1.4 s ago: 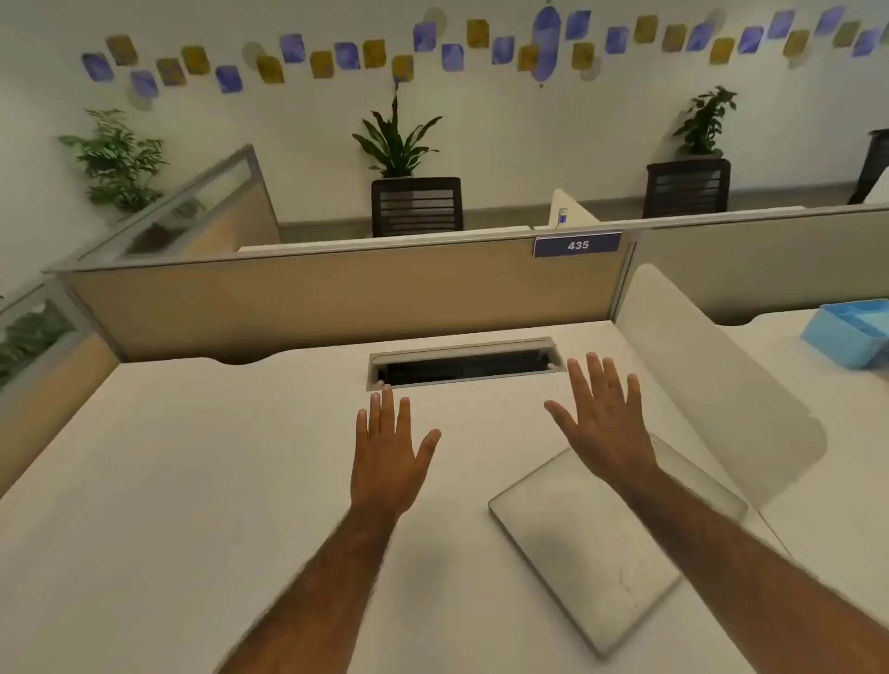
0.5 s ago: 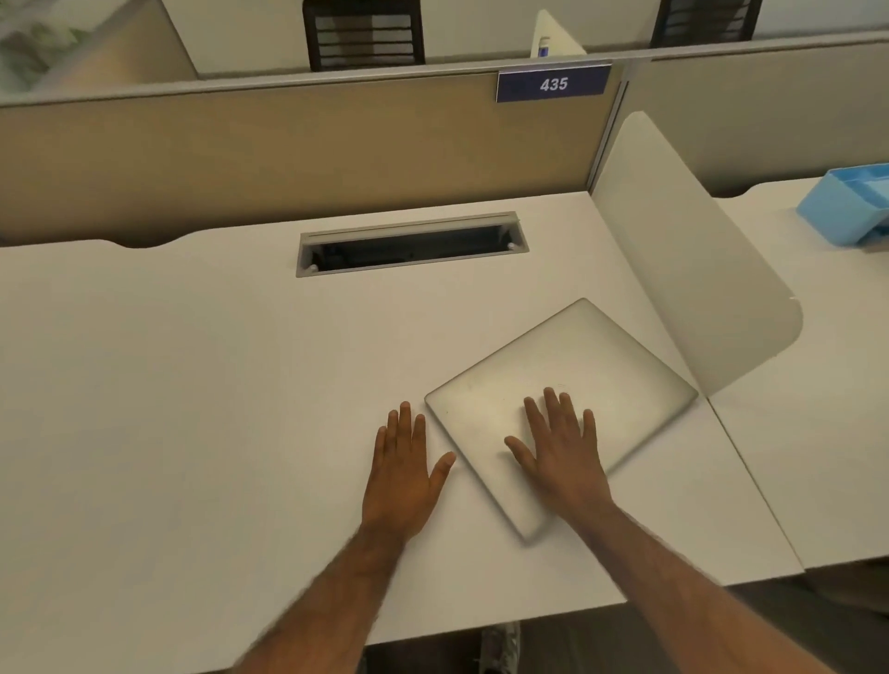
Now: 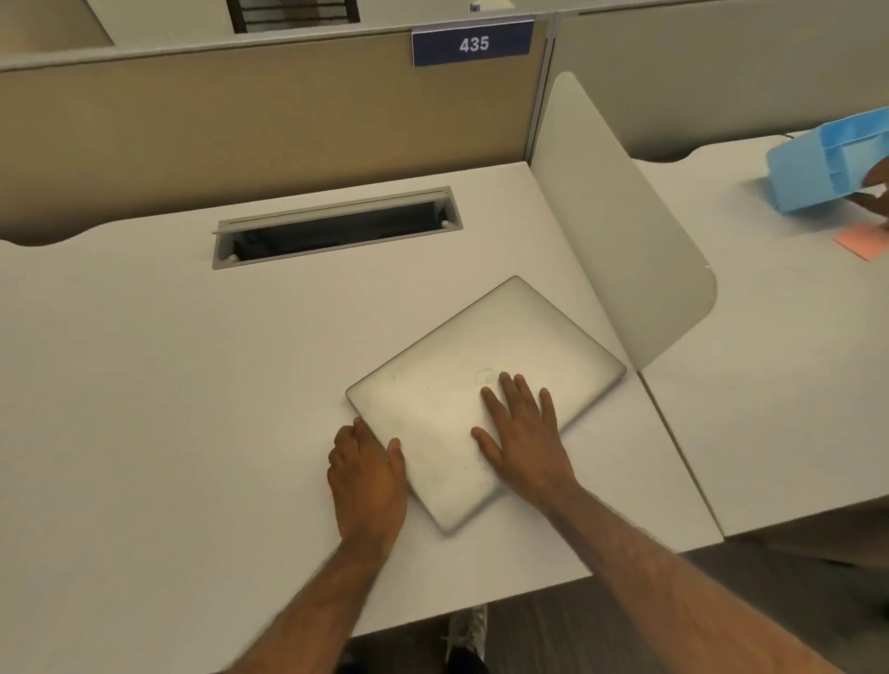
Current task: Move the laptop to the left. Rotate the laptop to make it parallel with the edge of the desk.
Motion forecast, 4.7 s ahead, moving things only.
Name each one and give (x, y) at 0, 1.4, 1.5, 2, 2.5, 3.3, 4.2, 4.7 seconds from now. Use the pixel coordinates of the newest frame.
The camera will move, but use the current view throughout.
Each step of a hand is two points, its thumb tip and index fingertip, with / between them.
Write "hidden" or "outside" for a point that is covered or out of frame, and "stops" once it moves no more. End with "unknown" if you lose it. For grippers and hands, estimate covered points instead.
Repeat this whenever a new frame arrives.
silver Dell laptop: (488, 382) (487, 381) (489, 381) (487, 382) (438, 375) (253, 382) (235, 377) (236, 379)
left hand: (393, 442)/(362, 425) (402, 438)/(384, 445) (398, 440)/(379, 442) (398, 426)/(368, 431) (340, 421)/(312, 425) (140, 434)/(118, 438) (128, 411)/(118, 412) (128, 420)/(114, 420)
right hand: (479, 431)/(489, 397) (535, 341)/(571, 340) (534, 341)/(571, 338) (535, 345)/(572, 337) (489, 334)/(528, 322) (310, 338)/(359, 325) (288, 344)/(336, 339) (289, 345)/(336, 346)

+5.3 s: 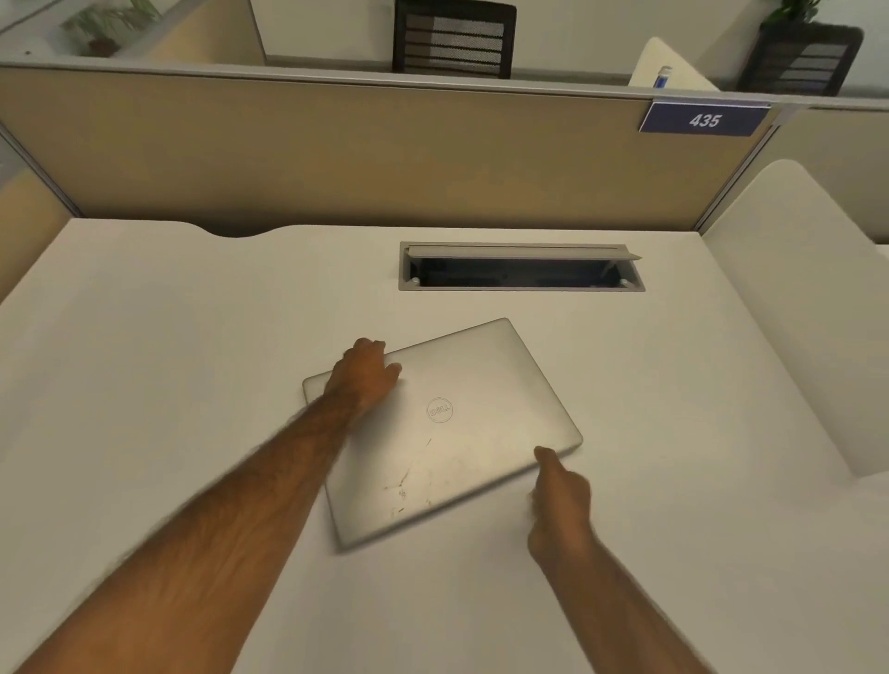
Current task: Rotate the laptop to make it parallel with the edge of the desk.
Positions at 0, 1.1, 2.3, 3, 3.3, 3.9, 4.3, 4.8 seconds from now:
left hand: (396, 363)/(380, 349) (405, 359)/(388, 352) (368, 414)/(349, 420) (371, 423)/(356, 441) (377, 416)/(354, 408) (362, 429)/(368, 429) (381, 445)/(379, 449) (426, 470)/(409, 472)
right hand: (534, 452)/(536, 473) (475, 479)/(477, 478) (505, 412)/(518, 409) (504, 409)/(518, 403) (508, 406)/(528, 406) (496, 411)/(515, 414) (484, 375)/(508, 378) (457, 339)/(478, 334)

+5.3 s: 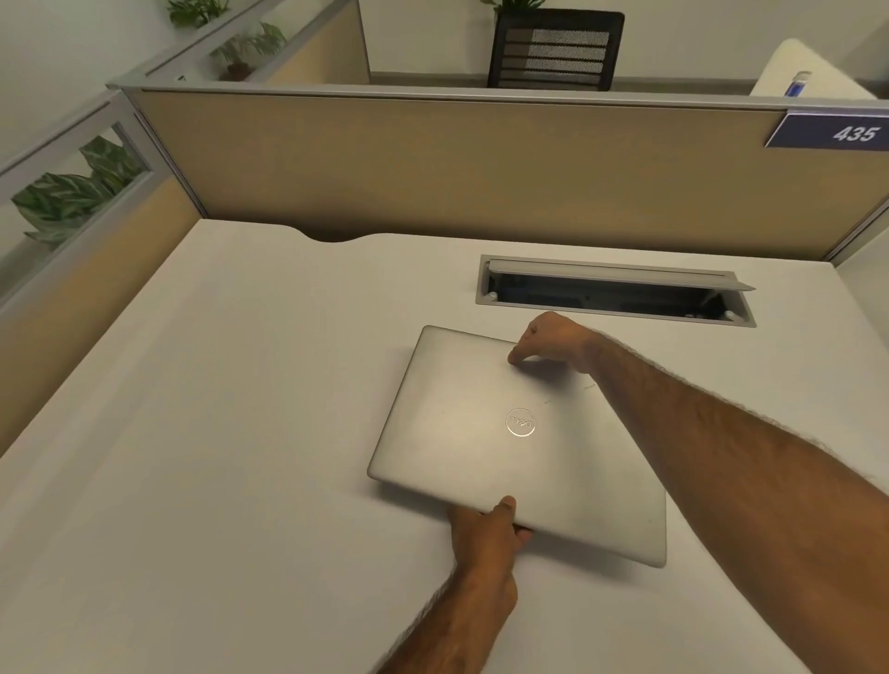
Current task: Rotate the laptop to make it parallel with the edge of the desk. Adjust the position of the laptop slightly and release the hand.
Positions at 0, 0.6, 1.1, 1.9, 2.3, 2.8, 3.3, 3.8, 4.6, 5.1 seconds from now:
silver Dell laptop: (520, 422) (519, 424) (521, 423) (521, 426) (524, 426) (523, 427) (528, 428) (533, 435) stops
left hand: (511, 506)/(492, 497) (515, 507)/(495, 491) (515, 488)/(515, 486) (513, 490)/(513, 488) (414, 426)/(419, 432) (423, 406)/(409, 409) (415, 418)/(414, 410) (418, 429)/(418, 421) (422, 435)/(416, 420) (429, 432)/(409, 414)
right hand: (506, 361)/(523, 357) (500, 367)/(515, 361) (499, 367)/(516, 362) (505, 369)/(515, 360) (626, 401)/(647, 390) (619, 439)/(642, 459) (631, 445)/(662, 455) (640, 452)/(667, 457) (642, 455)/(658, 465) (641, 456)/(658, 461)

